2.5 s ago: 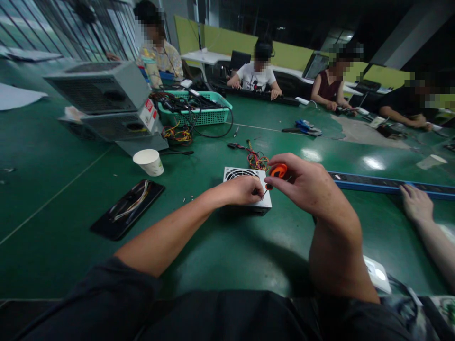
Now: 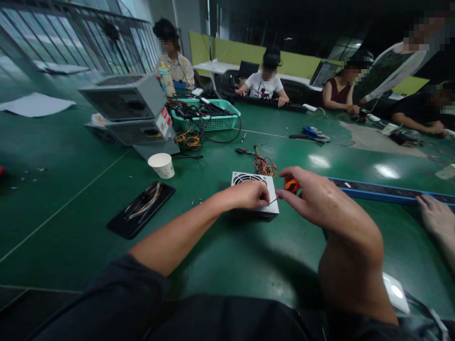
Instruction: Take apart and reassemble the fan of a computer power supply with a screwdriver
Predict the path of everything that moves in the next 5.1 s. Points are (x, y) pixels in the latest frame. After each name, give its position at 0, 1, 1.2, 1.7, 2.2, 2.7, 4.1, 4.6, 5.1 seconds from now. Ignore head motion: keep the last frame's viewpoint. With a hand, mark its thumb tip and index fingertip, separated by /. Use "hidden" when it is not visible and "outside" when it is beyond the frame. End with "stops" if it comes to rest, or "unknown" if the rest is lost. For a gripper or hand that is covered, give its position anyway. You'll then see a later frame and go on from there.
orange-handled screwdriver: (288, 189) (289, 187) (288, 187) (289, 188) (288, 187) (289, 187) (286, 162) (271, 158) (270, 154)
left hand: (265, 204)/(268, 207) (207, 187)/(210, 184) (198, 200)/(206, 196) (201, 204)/(207, 202) (205, 210)/(208, 203) (202, 205)/(206, 205) (212, 193)/(215, 191) (239, 176)/(237, 177) (263, 159)/(264, 156)
right hand: (281, 194)/(279, 179) (282, 190)/(278, 177) (281, 190)/(278, 176) (282, 190)/(278, 176) (282, 190)/(277, 175) (285, 189)/(280, 175) (281, 164)/(282, 149) (268, 162)/(265, 144) (268, 157)/(267, 140)

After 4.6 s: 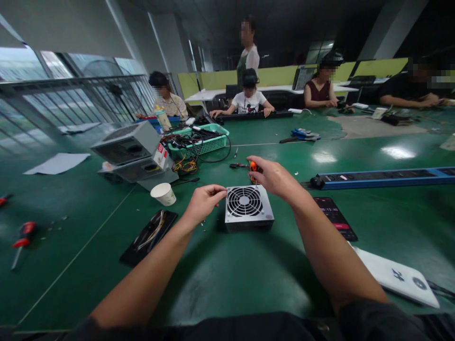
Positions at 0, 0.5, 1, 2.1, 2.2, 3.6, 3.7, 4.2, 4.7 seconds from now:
orange-handled screwdriver: (253, 170) (252, 166) (266, 156) (262, 161) (262, 160) (261, 161) stops
left hand: (229, 192)/(228, 192) (249, 171)/(251, 168) (258, 181)/(258, 180) (257, 182)/(259, 182) (257, 182)/(258, 183) (254, 188)/(258, 187) stops
right hand: (251, 174)/(246, 158) (251, 169)/(247, 154) (263, 156)/(265, 144) (262, 165)/(258, 149) (262, 166)/(257, 148) (254, 167)/(258, 153) (254, 167)/(255, 153) (253, 166)/(252, 154) (256, 165)/(251, 151)

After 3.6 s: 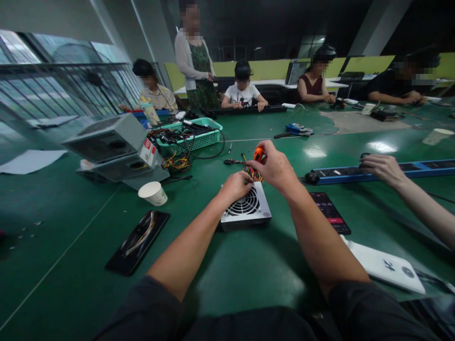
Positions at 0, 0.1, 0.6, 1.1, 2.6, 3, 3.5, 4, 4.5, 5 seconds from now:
left hand: (250, 184)/(254, 184) (250, 185)/(254, 184) (251, 184)/(254, 184) (251, 184)/(254, 184) (251, 184)/(254, 184) (250, 183)/(254, 182) (250, 183)/(254, 183) (251, 184)/(254, 183) (251, 184)/(255, 183) (249, 176)/(253, 173)
right hand: (250, 163)/(253, 149) (249, 163)/(251, 148) (249, 163)/(248, 149) (252, 161)/(247, 146) (251, 162)/(248, 148) (252, 161)/(250, 148) (249, 164)/(247, 156) (252, 161)/(249, 152) (250, 164)/(248, 152) (253, 163)/(253, 148)

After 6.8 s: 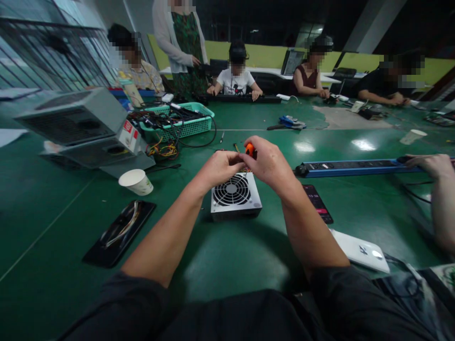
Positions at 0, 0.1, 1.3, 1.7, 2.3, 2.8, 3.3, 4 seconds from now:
orange-handled screwdriver: (249, 152) (248, 151) (249, 152) (249, 151) (267, 149) hidden hidden (303, 142)
power supply with round wire fan grille: (235, 195) (235, 195) (235, 195) (235, 195) (235, 195) (235, 196) (237, 191) (210, 161)
left hand: (248, 164)/(250, 165) (248, 165)/(250, 165) (246, 165)/(251, 164) (243, 161)/(246, 160) (216, 187)/(211, 199) (220, 193)/(221, 192) (218, 194)/(211, 180) (172, 178)/(196, 167)
right hand: (243, 155)/(243, 147) (243, 155)/(242, 147) (242, 155)/(243, 146) (244, 154)/(244, 146) (261, 155)/(256, 148) (240, 186)/(252, 186) (240, 180)/(247, 176) (279, 136)/(277, 123)

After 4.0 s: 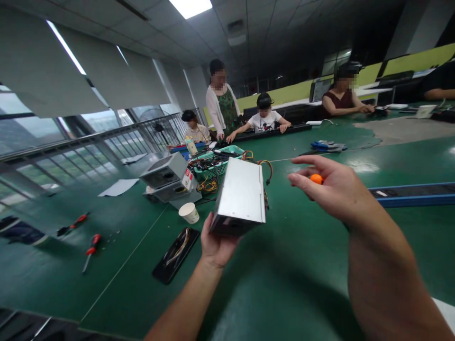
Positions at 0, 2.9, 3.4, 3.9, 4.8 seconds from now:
orange-handled screwdriver: (315, 179) (295, 193) (302, 189) (303, 189) (307, 186)
power supply with round wire fan grille: (240, 196) (148, 218) stops
power supply with honeycomb fan grille: (164, 170) (164, 170) (164, 172) (161, 165) (155, 150)
right hand: (288, 178)/(290, 164) (269, 196)/(272, 185) (276, 192)/(278, 182) (277, 192)/(278, 181) (281, 189)/(282, 178)

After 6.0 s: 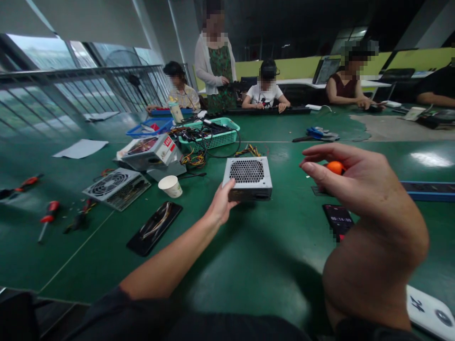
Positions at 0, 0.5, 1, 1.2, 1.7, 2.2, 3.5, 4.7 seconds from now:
orange-handled screwdriver: (333, 169) (323, 172) (292, 174) (292, 164) (296, 184) (297, 190) (295, 191) (292, 192)
power supply with honeycomb fan grille: (247, 178) (252, 190) (257, 200) stops
right hand: (302, 166)/(301, 154) (292, 171)/(292, 159) (267, 175)/(270, 167) (273, 167)/(280, 164) (281, 179)/(288, 185) (283, 182)/(289, 187) (282, 184)/(287, 190) (280, 186)/(285, 192)

